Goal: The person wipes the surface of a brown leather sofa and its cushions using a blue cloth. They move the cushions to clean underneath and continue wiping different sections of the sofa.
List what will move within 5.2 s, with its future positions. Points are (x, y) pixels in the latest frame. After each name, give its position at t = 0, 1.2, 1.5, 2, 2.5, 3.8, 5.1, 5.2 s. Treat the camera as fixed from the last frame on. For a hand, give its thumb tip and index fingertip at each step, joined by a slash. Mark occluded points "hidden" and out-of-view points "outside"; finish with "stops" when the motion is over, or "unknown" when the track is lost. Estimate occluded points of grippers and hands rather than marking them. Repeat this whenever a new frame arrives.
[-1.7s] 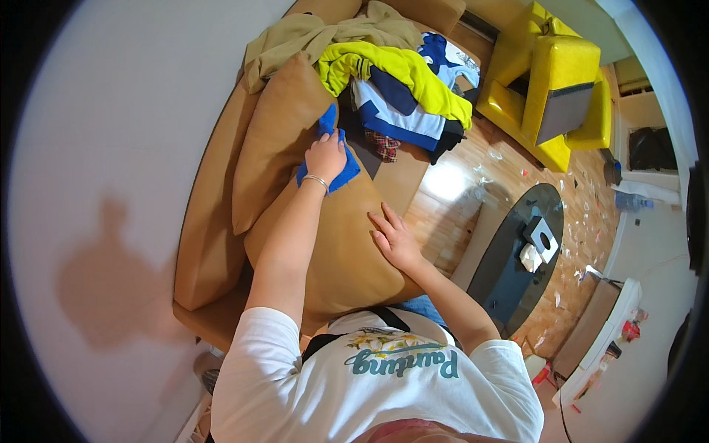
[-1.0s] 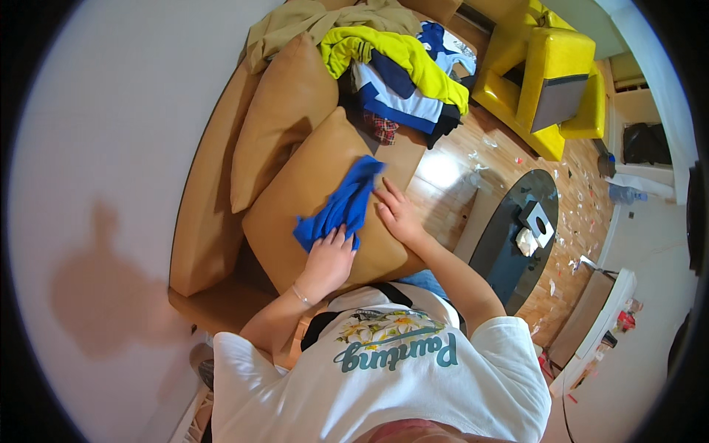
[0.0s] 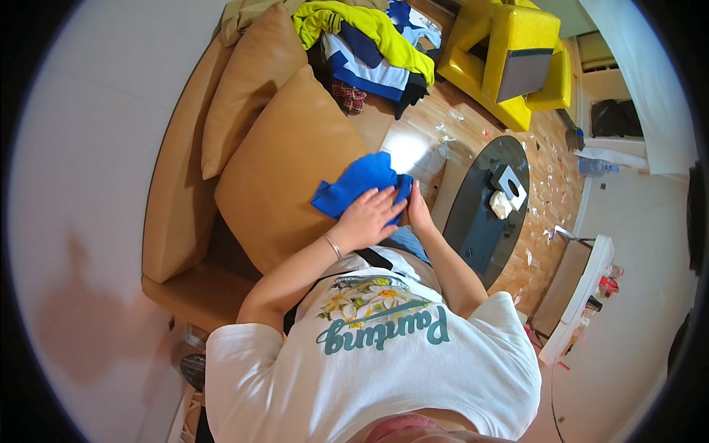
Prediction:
blue cloth: (360, 185) (400, 195) (383, 191) (301, 200) (311, 167) (322, 139) (295, 166) (263, 176)
brown leather cushion: (295, 177) (310, 178) (303, 179) (297, 177) (286, 189) (304, 186) (332, 156) (340, 150)
left hand: (395, 226)/(401, 197) (410, 224)/(424, 209) (384, 225)/(390, 213) (311, 215)/(306, 212) (322, 186)/(300, 168) (242, 209)/(252, 224) (244, 147)/(237, 132) (236, 157)/(235, 143)
right hand: (416, 181)/(393, 186) (433, 188)/(418, 188) (423, 180)/(411, 182) (392, 181)/(404, 166) (349, 200)/(347, 174) (319, 158)/(310, 141) (293, 164)/(289, 149) (269, 213)/(255, 188)

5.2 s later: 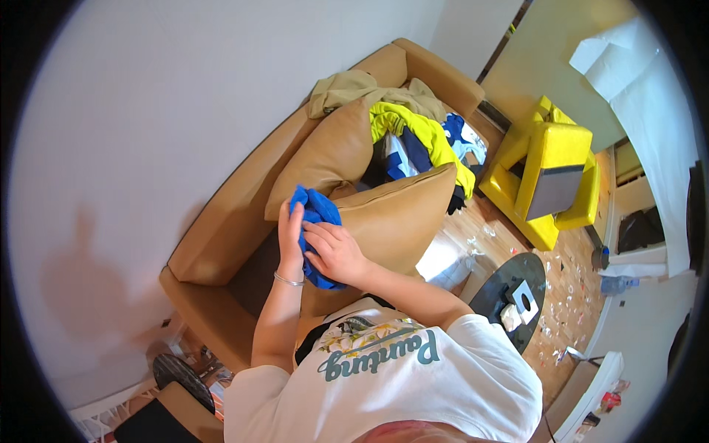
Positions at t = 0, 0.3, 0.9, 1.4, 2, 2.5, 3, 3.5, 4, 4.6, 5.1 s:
blue cloth: (316, 225) (354, 232) (332, 234) (326, 217) (389, 207) (397, 190) (354, 228) (391, 196) (358, 205) (333, 201) (294, 243)
brown leather cushion: (377, 227) (375, 229) (376, 228) (374, 223) (359, 228) (362, 227) (365, 226) (343, 218) (325, 207) (326, 208) (320, 209)
left hand: (301, 204)/(302, 195) (313, 212)/(309, 207) (290, 213)/(305, 210) (307, 204)/(296, 210) (344, 206)/(328, 205) (335, 214)/(323, 220) (325, 217)/(316, 220) (331, 243)/(317, 222) (331, 253)/(316, 237) (357, 218)/(339, 195) (309, 242)/(290, 231)
right hand: (310, 253)/(308, 231) (363, 217)/(367, 201) (338, 232)/(339, 217) (324, 234)/(330, 221) (401, 202)/(405, 192) (409, 190)/(406, 184) (354, 251)/(350, 239) (384, 216)/(383, 200) (345, 214)/(356, 188) (362, 195)/(360, 181) (319, 220)/(315, 205)

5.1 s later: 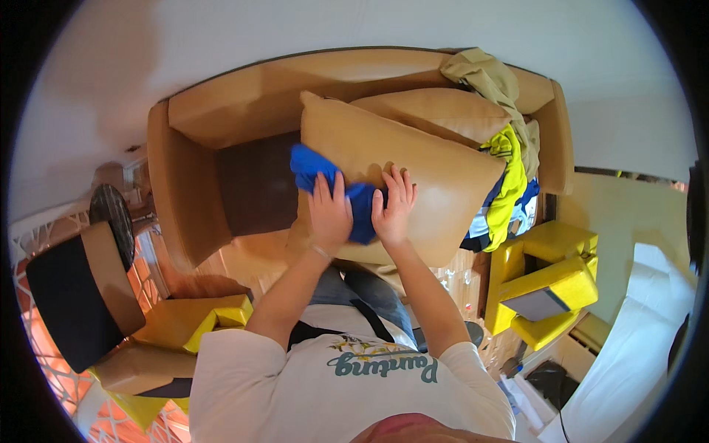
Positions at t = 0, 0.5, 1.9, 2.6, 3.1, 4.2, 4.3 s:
blue cloth: (330, 188) (341, 141) (394, 156) (397, 154) (424, 190) (461, 179) (464, 220)
brown leather cushion: (388, 183) (379, 174) (381, 172) (388, 192) (374, 177) (409, 224) (421, 251)
left hand: (346, 199)/(337, 173) (333, 123)/(320, 106) (395, 186)/(405, 171) (409, 177)/(409, 162) (412, 216)/(425, 201) (478, 208)/(483, 170) (476, 263)/(500, 223)
right hand: (378, 192)/(386, 174) (379, 184)/(388, 160) (351, 213)/(360, 184) (428, 228)/(461, 217) (453, 230)/(447, 229) (478, 271)/(461, 278) (503, 288)/(489, 278)

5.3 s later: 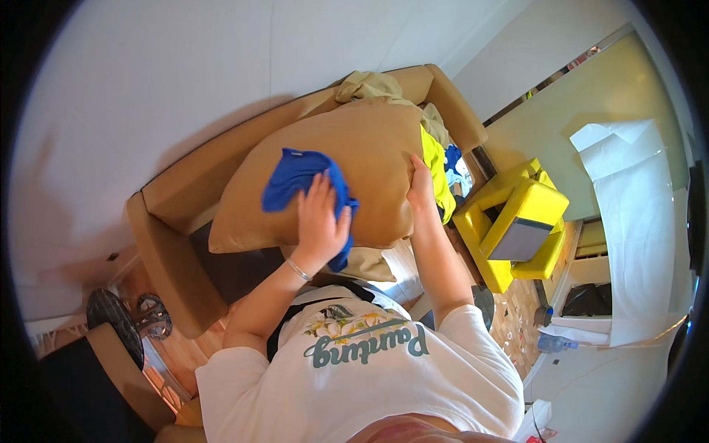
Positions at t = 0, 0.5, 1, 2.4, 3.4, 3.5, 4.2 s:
blue cloth: (307, 187) (354, 156) (293, 168) (358, 176) (304, 193) (296, 201) (307, 197)
brown leather cushion: (330, 177) (319, 167) (322, 157) (303, 221) (308, 209) (311, 206) (336, 195)
left hand: (347, 209)/(335, 186) (362, 208)/(373, 176) (325, 203)/(307, 171) (375, 191)/(362, 156) (310, 190)/(306, 186) (293, 197)/(287, 198) (310, 198)/(301, 196)
right hand: (412, 152)/(399, 146) (411, 157)/(397, 153) (375, 170)/(399, 156) (383, 149)/(380, 156) (321, 191)/(320, 170) (319, 192)/(318, 170) (336, 212)/(341, 188)

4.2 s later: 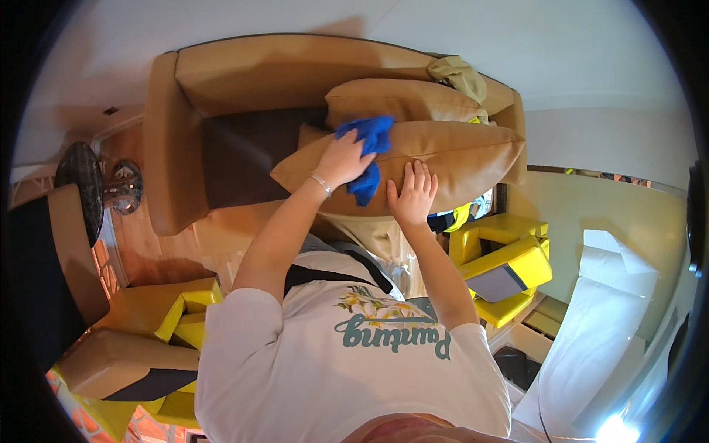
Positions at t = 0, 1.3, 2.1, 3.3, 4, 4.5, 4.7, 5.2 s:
blue cloth: (367, 150) (272, 121) (363, 110) (443, 84) (442, 123) (428, 142) (431, 162) (428, 165)
brown leather cushion: (399, 166) (379, 142) (376, 120) (398, 130) (399, 135) (400, 131) (399, 130) (400, 124)
left hand: (371, 153)/(359, 144) (293, 132)/(279, 117) (344, 131)/(342, 107) (398, 103)/(393, 78) (398, 110)/(389, 84) (394, 139)/(405, 108) (393, 138)/(403, 106) (397, 133)/(406, 102)
right hand: (390, 182)/(408, 163) (361, 159)/(366, 132) (350, 154)/(357, 128) (442, 80)/(445, 70) (428, 125)/(430, 117) (426, 152)/(425, 149) (419, 168)/(418, 166) (414, 153)/(419, 153)

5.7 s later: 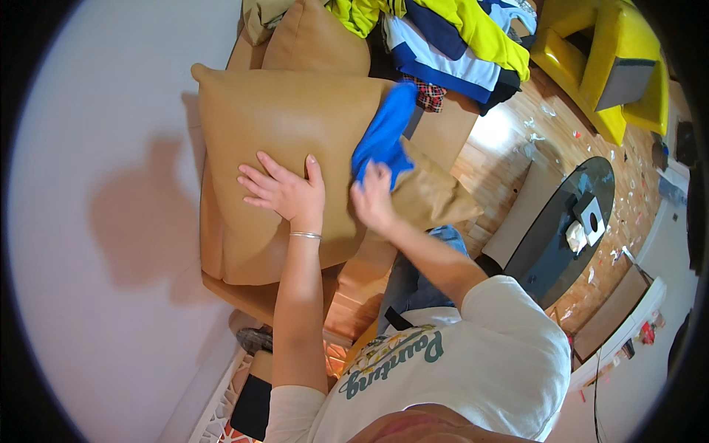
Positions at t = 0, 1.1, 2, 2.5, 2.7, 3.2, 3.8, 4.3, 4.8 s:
blue cloth: (384, 141) (297, 151) (319, 148) (266, 400) (331, 281) (342, 284) (384, 143) (252, 218) (298, 302)
brown leather cushion: (290, 172) (284, 191) (285, 346) (309, 411) (315, 364) (334, 352) (317, 302) (309, 307) (286, 260)
left hand: (311, 157)/(258, 152) (231, 255)/(240, 241) (267, 342)/(268, 345) (176, 401)/(208, 402) (187, 329)/(224, 332) (220, 331)/(223, 317) (192, 273)/(202, 251) (189, 255)/(203, 206) (208, 292)/(224, 242)
right hand: (354, 187)/(362, 169) (285, 174)/(281, 156) (283, 151)/(292, 128) (290, 406)/(248, 388) (318, 296)/(302, 258) (311, 293)/(286, 254) (351, 148)/(345, 121) (280, 251)/(253, 222) (297, 307)/(287, 298)

